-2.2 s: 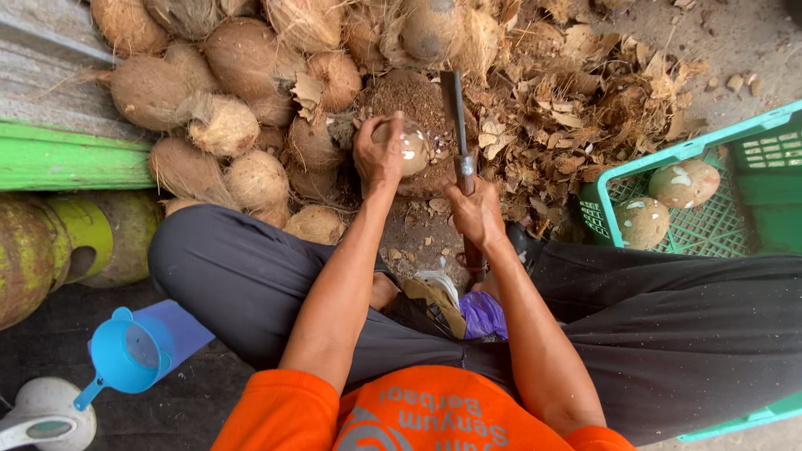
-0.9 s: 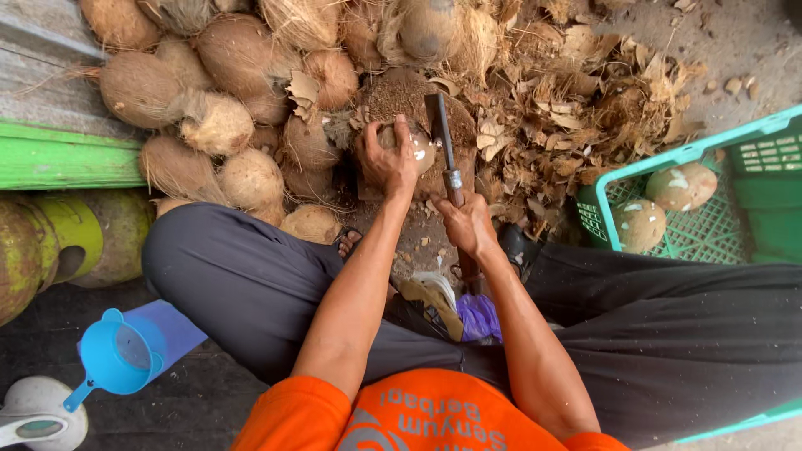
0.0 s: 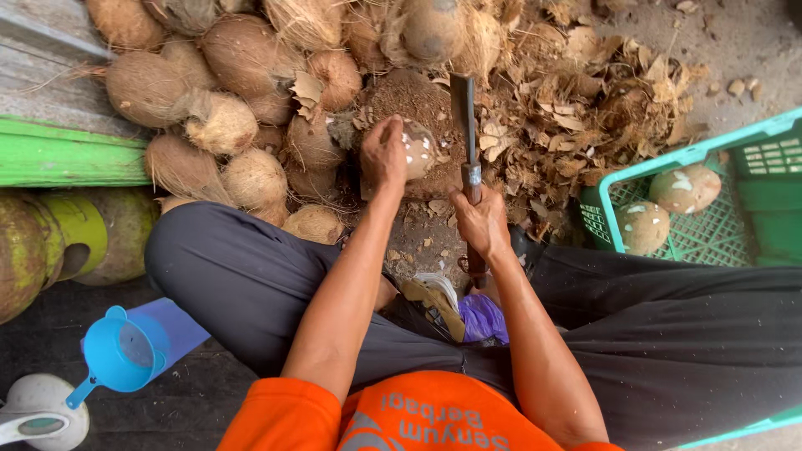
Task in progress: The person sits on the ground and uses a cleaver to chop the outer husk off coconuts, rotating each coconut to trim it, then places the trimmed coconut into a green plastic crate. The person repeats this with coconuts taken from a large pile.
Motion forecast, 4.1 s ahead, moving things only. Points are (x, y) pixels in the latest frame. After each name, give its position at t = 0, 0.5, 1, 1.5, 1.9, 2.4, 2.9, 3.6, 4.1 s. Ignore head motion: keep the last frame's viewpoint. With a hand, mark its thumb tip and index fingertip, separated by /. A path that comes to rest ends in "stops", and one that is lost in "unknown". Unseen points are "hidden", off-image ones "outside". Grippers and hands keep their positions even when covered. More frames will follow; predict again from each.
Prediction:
cleaver with wooden handle: (470, 163) (473, 164) (458, 173) (447, 179) (469, 159) (468, 160) (446, 172) (469, 162) (467, 171)
left hand: (396, 116)/(399, 122) (398, 117)/(406, 135) (398, 118)/(404, 124) (409, 122)/(381, 117) (409, 125)/(392, 120) (396, 122)/(395, 129) (397, 122)/(394, 129) (395, 124)/(392, 131) (388, 126)/(385, 129)
right hand: (453, 191)/(460, 206) (445, 189)/(450, 209) (441, 195)/(449, 215) (432, 200)/(441, 213) (448, 188)/(454, 192) (440, 188)/(440, 199) (430, 193)/(439, 212) (437, 189)/(437, 201) (439, 192)/(446, 211)

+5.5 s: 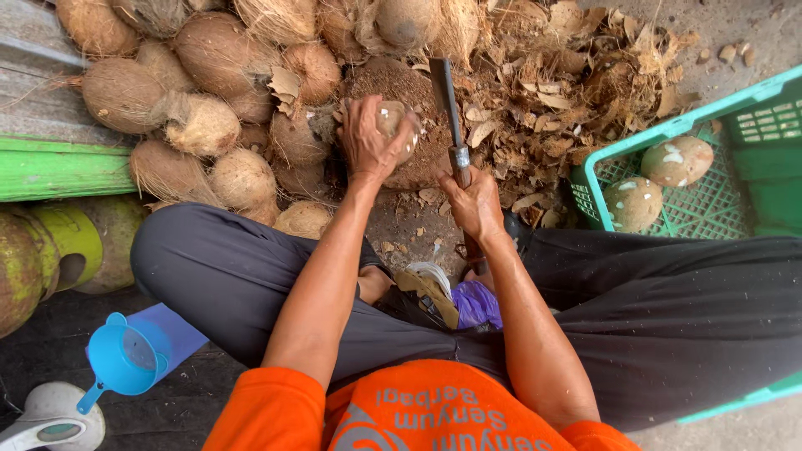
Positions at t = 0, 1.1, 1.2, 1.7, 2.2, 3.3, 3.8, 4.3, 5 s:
cleaver with wooden handle: (457, 145) (438, 156) (454, 146) (442, 152) (449, 152) (448, 147) (439, 157) (465, 145) (441, 162)
peeled coconut with white patches: (391, 130) (403, 133) (407, 131) (406, 136) (409, 132) (405, 135) (401, 140) (404, 135) (400, 141)
left hand: (412, 117)/(386, 106) (393, 96)/(396, 112) (397, 94)/(400, 113) (404, 97)/(403, 109) (409, 99)/(408, 110) (410, 105)/(409, 110) (401, 97)/(383, 112) (414, 110)/(386, 97) (396, 103)/(394, 116)
right hand: (443, 173)/(453, 193) (432, 179)/(443, 196) (437, 177)/(449, 197) (439, 175)/(440, 193) (438, 180)/(438, 188) (440, 184)/(451, 192) (421, 181)/(435, 195) (447, 174)/(463, 197) (428, 185)/(438, 204)

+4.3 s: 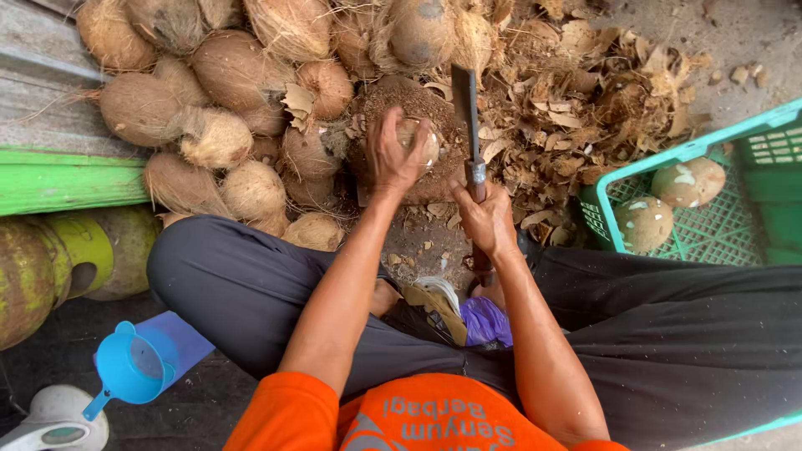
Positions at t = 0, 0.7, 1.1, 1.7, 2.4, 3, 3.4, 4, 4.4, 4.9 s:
cleaver with wooden handle: (474, 158) (449, 174) (473, 161) (438, 161) (440, 150) (448, 130) (456, 127) (458, 130) (457, 132) (458, 106)
peeled coconut with white patches: (412, 145) (408, 151) (388, 147) (380, 153) (383, 132) (82, 150) (50, 364) (86, 342) (80, 346) (72, 342)
left hand: (423, 121)/(395, 107) (405, 113)/(402, 126) (382, 113)/(374, 123) (378, 124)/(366, 126) (370, 125)/(367, 110) outside/(4, 137) (59, 337)/(2, 376) (123, 323)/(53, 339) (118, 327)/(47, 342) (103, 313)/(34, 343)
right hand: (455, 186)/(470, 210) (435, 195)/(445, 215) (449, 185)/(462, 203) (431, 194)/(440, 208) (440, 184)/(453, 197) (450, 165)/(463, 167) (458, 160)/(471, 161) (461, 165)/(475, 163) (458, 168)/(472, 165) (456, 141)/(474, 135)

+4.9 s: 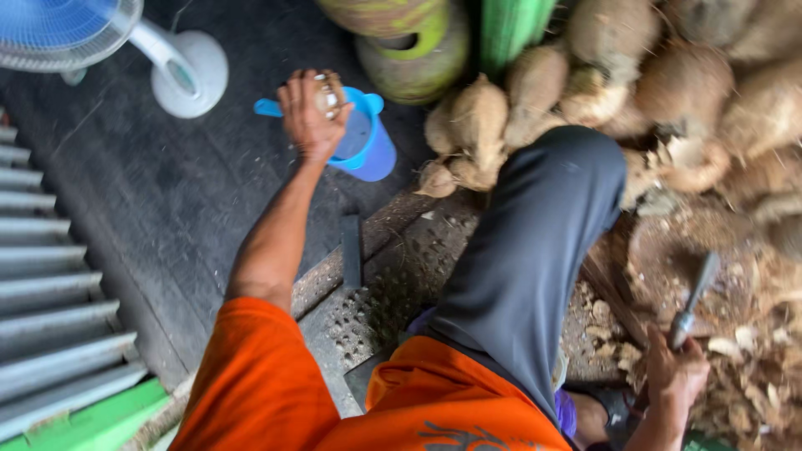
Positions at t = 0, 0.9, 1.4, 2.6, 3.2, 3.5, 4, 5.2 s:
cleaver with wooden handle: (688, 312) (696, 309) (694, 310) (779, 432) (683, 375) (692, 383) (652, 356) (644, 357)
peeled coconut with white patches: (321, 98) (323, 90) (318, 83) (728, 241) (655, 298) (658, 301) (652, 303) (641, 303)
left hand: (352, 106)/(312, 71) (355, 110)/(325, 62) (345, 111)/(328, 63) (752, 240)/(715, 199) (673, 302)/(669, 273) (684, 284)/(651, 281) (674, 288)/(650, 288) (665, 283)/(653, 281)
right hand: (652, 324)/(664, 336) (661, 325)/(666, 339) (660, 328)/(665, 341) (735, 414)/(711, 420) (648, 370)/(639, 381) (653, 376)/(649, 383) (628, 357)/(614, 372) (617, 351)/(605, 365)

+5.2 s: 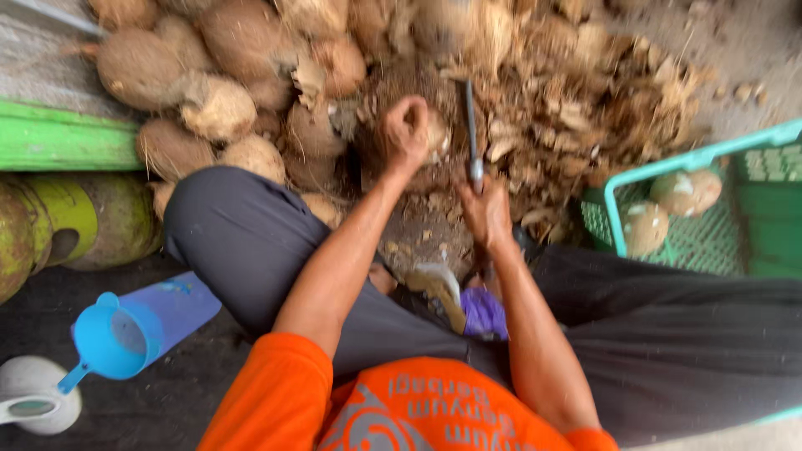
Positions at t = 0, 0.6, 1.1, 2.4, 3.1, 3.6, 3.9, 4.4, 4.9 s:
cleaver with wooden handle: (475, 158) (480, 150) (467, 154) (463, 156) (452, 148) (418, 149) (407, 160) (588, 131) (453, 149)
peeled coconut with white patches: (422, 134) (424, 131) (429, 131) (417, 123) (729, 200) (727, 258) stops
left hand: (424, 99)/(425, 103) (419, 94)/(424, 115) (427, 99)/(426, 110) (437, 111)/(412, 98) (764, 184)/(715, 132) (326, 110)/(324, 88) (331, 131)/(338, 83) (348, 104)/(363, 80) (317, 98)/(320, 100)
right hand: (458, 177)/(465, 193) (459, 171)/(468, 192) (455, 178)/(460, 196) (443, 182)/(457, 197) (437, 174)/(449, 190) (408, 183)/(418, 198) (399, 184)/(410, 201) (555, 147)/(555, 169) (439, 176)/(451, 191)

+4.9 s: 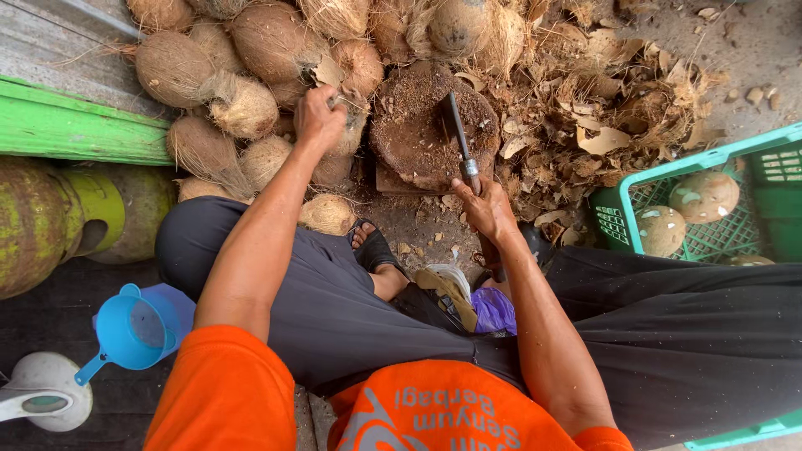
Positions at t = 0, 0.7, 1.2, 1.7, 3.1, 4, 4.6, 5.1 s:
cleaver with wooden handle: (466, 157) (454, 155) (581, 131) (485, 157) (387, 172) (544, 150) (537, 127) (483, 152)
brown hairy coconut: (336, 130) (336, 130) (340, 130) (274, 67) (273, 71) (410, 115) (425, 122) (415, 127)
left hand: (336, 108)/(340, 109) (358, 169)/(330, 96) (369, 155)/(307, 78) (304, 68)/(216, 35) (305, 66)/(229, 22) (442, 139)/(401, 61) (427, 90)/(417, 94) (407, 101)/(405, 98)
right hand: (453, 182)/(464, 197) (438, 184)/(446, 199) (551, 147)/(550, 173) (475, 186)/(488, 194) (385, 205)/(399, 203) (512, 173)/(519, 182) (502, 161)/(503, 169) (458, 172)/(467, 191)

